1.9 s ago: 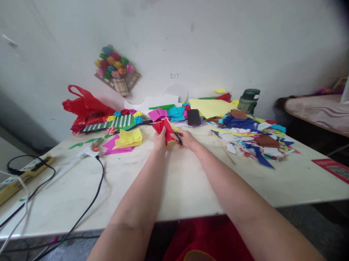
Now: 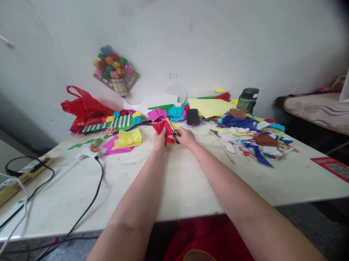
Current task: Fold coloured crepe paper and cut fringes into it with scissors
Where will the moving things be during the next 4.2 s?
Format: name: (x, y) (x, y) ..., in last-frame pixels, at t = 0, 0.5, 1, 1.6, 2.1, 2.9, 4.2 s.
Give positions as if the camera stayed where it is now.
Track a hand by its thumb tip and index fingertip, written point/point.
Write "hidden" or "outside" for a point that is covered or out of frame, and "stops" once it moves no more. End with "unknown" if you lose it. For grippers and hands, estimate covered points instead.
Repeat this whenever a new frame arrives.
black-handled scissors: (174, 130) (174, 130) (175, 130) (176, 130) (176, 130) (176, 137) (175, 146)
red crepe paper square: (165, 130) (166, 130) (167, 131) (168, 132) (168, 132) (158, 131) (167, 131)
yellow crepe paper square: hidden hidden hidden hidden hidden (163, 131) (166, 118)
left hand: (166, 126)/(166, 128) (167, 127)/(166, 129) (169, 127)/(168, 129) (169, 128)/(169, 129) (170, 128)/(170, 129) (158, 126)/(158, 127) (160, 126)/(161, 130)
right hand: (171, 136)/(175, 132) (171, 137)/(174, 131) (173, 135)/(176, 130) (173, 134)/(176, 129) (174, 132)/(176, 127) (176, 141)/(180, 139) (176, 128)/(179, 135)

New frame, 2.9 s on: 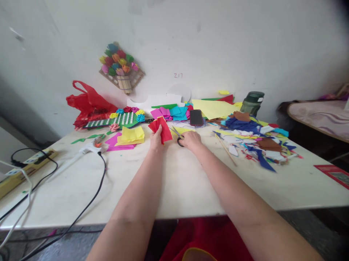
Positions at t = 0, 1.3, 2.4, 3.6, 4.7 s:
black-handled scissors: (179, 137) (178, 145) stops
red crepe paper square: (161, 130) (171, 131) (176, 128) (177, 127) (175, 129)
yellow crepe paper square: (167, 130) (170, 117) (174, 115) (174, 114) (164, 132)
left hand: (162, 125)/(161, 126) (164, 125)/(164, 129) (172, 134)/(168, 138) (173, 139)/(170, 138) (168, 135)/(166, 137)
right hand: (178, 141)/(182, 139) (179, 128)/(182, 135) (185, 126)/(187, 132) (187, 124)/(187, 131) (183, 127)/(185, 133)

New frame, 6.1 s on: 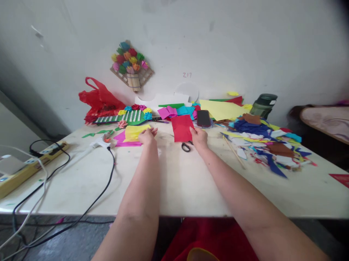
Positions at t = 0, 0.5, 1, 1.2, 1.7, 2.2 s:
black-handled scissors: (185, 145) (185, 145) (185, 145) (185, 145) (188, 143) (209, 152)
red crepe paper square: (183, 128) (198, 120) (179, 122) (176, 122) stops
left hand: (149, 129)/(147, 128) (175, 124)/(174, 129) (176, 126)/(174, 127) (173, 126)/(171, 126) (169, 125)/(168, 125) (171, 126)/(170, 125)
right hand: (190, 128)/(194, 136) (206, 121)/(205, 129) (202, 121)/(198, 128) (189, 133)/(192, 134) (185, 146)/(183, 139) (203, 138)/(204, 136)

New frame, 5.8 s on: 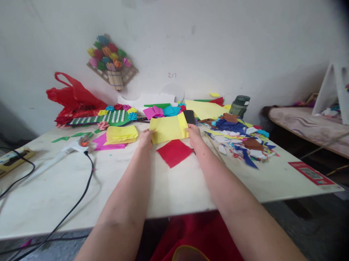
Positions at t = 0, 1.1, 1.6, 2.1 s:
right hand: (186, 129)/(184, 126) (180, 125)/(181, 126) (190, 124)/(188, 129) (196, 127)/(193, 123)

